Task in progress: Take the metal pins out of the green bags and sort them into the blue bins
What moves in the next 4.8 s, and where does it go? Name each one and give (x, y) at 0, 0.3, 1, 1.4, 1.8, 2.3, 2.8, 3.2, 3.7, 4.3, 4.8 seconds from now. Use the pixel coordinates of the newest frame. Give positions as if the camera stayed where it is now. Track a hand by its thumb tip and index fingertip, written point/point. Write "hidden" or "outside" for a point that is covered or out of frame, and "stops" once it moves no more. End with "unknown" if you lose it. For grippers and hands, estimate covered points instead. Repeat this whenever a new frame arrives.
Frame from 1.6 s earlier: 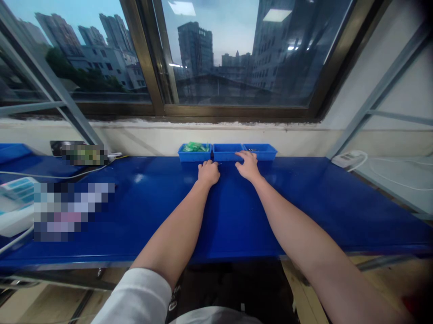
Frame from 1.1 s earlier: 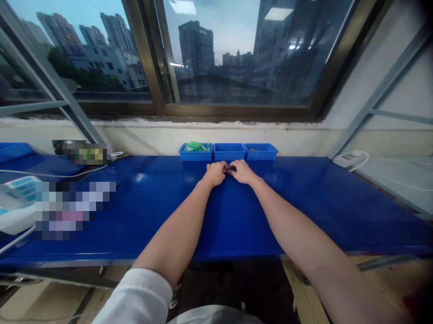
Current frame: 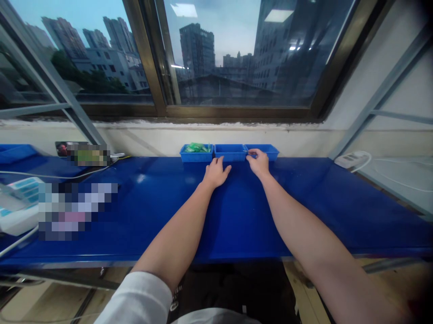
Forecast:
blue plastic bin: (197, 154) (197, 154) (197, 154) (197, 154) (197, 154) (197, 154) (197, 154) (197, 154) (197, 153) (197, 154) (212, 171)
bunch of small green bags: (197, 148) (197, 148) (197, 148) (197, 148) (197, 148) (197, 148) (197, 148) (197, 148) (197, 147) (198, 149) (212, 164)
left hand: (230, 166)/(224, 157) (234, 173)/(226, 169) (232, 174)/(223, 166) (232, 174)/(223, 166) (232, 174)/(223, 166) (232, 174)/(223, 167) (228, 178)/(221, 168) (214, 170)/(214, 167) (204, 165)/(203, 153) (203, 162)/(204, 155) (223, 175)/(222, 177)
right hand: (248, 156)/(248, 152) (248, 162)/(252, 148) (244, 168)/(243, 167) (242, 170)/(241, 169) (241, 170)/(240, 169) (241, 172)/(239, 170) (238, 174)/(241, 171) (238, 175)/(240, 173) (239, 175)/(239, 173) (238, 175)/(239, 173) (237, 164)/(237, 169)

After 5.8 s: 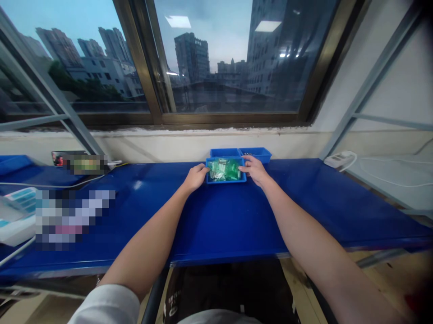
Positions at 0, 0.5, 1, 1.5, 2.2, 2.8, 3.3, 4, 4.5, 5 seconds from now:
blue plastic bin: (225, 171) (224, 171) (224, 169) (224, 172) (220, 163) (181, 160) (186, 166) (190, 161) (194, 159) (192, 158)
bunch of small green bags: (225, 169) (224, 171) (224, 185) (230, 200) (230, 200) (230, 200) (230, 200) (221, 196) (223, 196) (224, 198)
left hand: (208, 168)/(206, 175) (209, 173)/(202, 176) (208, 183)/(202, 180) (204, 185)/(202, 181) (199, 164)/(200, 166) (168, 166)/(159, 160) (171, 161)/(159, 161) (210, 170)/(202, 157) (211, 165)/(204, 153) (223, 161)/(224, 157)
right hand: (238, 168)/(240, 159) (243, 172)/(241, 158) (247, 169)/(245, 167) (244, 163)/(247, 168) (244, 165)/(242, 164) (228, 173)/(231, 177) (257, 147)/(257, 137) (230, 211)/(224, 180) (227, 174)/(226, 168) (233, 167)/(231, 163)

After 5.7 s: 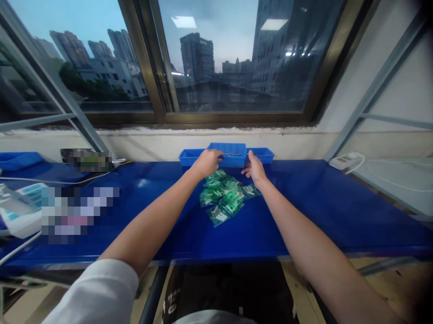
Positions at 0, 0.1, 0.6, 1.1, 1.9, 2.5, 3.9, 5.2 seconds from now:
blue plastic bin: (227, 155) (228, 158) (226, 162) (223, 166) (228, 173) (227, 165) (232, 159) (227, 158)
bunch of metal pins: (231, 156) (234, 161) (232, 167) (228, 173) (233, 177) (235, 178) (235, 187) (235, 187)
left hand: (219, 159)/(225, 156) (220, 165)/(226, 162) (219, 167)/(209, 152) (212, 168)/(211, 162) (216, 166)/(216, 162) (230, 179)/(223, 179) (215, 166)/(217, 156) (206, 168)/(201, 158)

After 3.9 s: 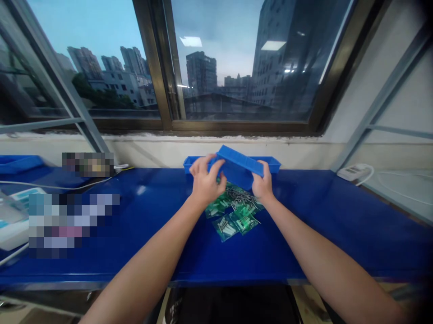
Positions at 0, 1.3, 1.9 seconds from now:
blue plastic bin: (239, 167) (232, 167) (232, 163)
left hand: (222, 174)/(224, 163) (211, 176)/(205, 166) unknown
right hand: (253, 170)/(255, 164) (236, 168)/(242, 165) (238, 169)/(244, 157)

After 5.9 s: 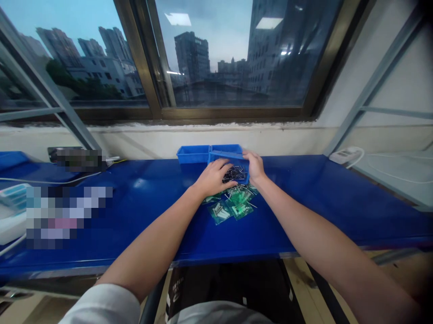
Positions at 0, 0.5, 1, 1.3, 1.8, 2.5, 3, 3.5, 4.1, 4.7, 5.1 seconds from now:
blue plastic bin: (229, 167) (227, 167) (227, 163) (227, 161) (225, 161) (231, 160) (237, 154) (235, 154) (241, 137) (262, 155) (261, 153)
bunch of metal pins: (234, 174) (235, 174) (235, 177) (236, 179) (237, 180) (241, 185) (232, 183) stops
left hand: (237, 184)/(235, 167) (238, 186)/(235, 167) (236, 184)/(232, 170) (237, 185)/(233, 171) (239, 185)/(235, 170) (238, 185)/(235, 179) (231, 174)/(231, 173) (219, 165)/(216, 159) (217, 160)/(210, 145) (198, 164)/(193, 155) (200, 166)/(193, 153)
right hand: (246, 154)/(243, 153) (240, 153)/(240, 155) (240, 156)/(240, 152) (242, 155)/(242, 152) (242, 159)/(242, 152) (247, 155)/(246, 149) (261, 148)/(258, 144) (259, 140)/(255, 142) (248, 151)/(249, 149) (268, 159)/(273, 153) (254, 164)/(260, 155)

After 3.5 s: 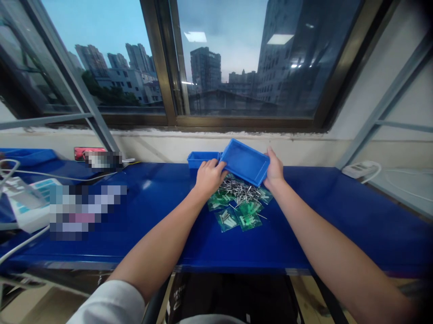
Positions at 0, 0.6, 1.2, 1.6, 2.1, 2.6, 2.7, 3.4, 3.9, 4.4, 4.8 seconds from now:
blue plastic bin: (245, 163) (252, 146) (271, 165) (270, 162) (265, 161) stops
bunch of small green bags: (238, 209) (238, 209) (238, 209) (238, 209) (238, 209) (238, 209) (238, 209) (236, 207) (231, 202) stops
bunch of metal pins: (240, 191) (240, 191) (240, 191) (240, 191) (240, 191) (240, 191) (240, 191) (233, 187) (234, 182) stops
left hand: (227, 171)/(225, 166) (227, 167)/(220, 152) (207, 170)/(203, 160) (209, 172)/(203, 159) (214, 173)/(206, 160) (215, 173)/(207, 161) (216, 172)/(207, 161) (230, 202)/(232, 171) (232, 191)/(234, 177) (229, 183)/(230, 180) (231, 190)/(232, 175)
right hand: (269, 150)/(264, 151) (257, 160)/(258, 158) (277, 168)/(282, 162) (262, 172)/(269, 164) (259, 173)/(269, 160) (262, 173)/(269, 164) (262, 172)/(268, 166) (240, 204)/(231, 178) (240, 188)/(233, 176) (243, 178)/(237, 172) (241, 194)/(235, 171)

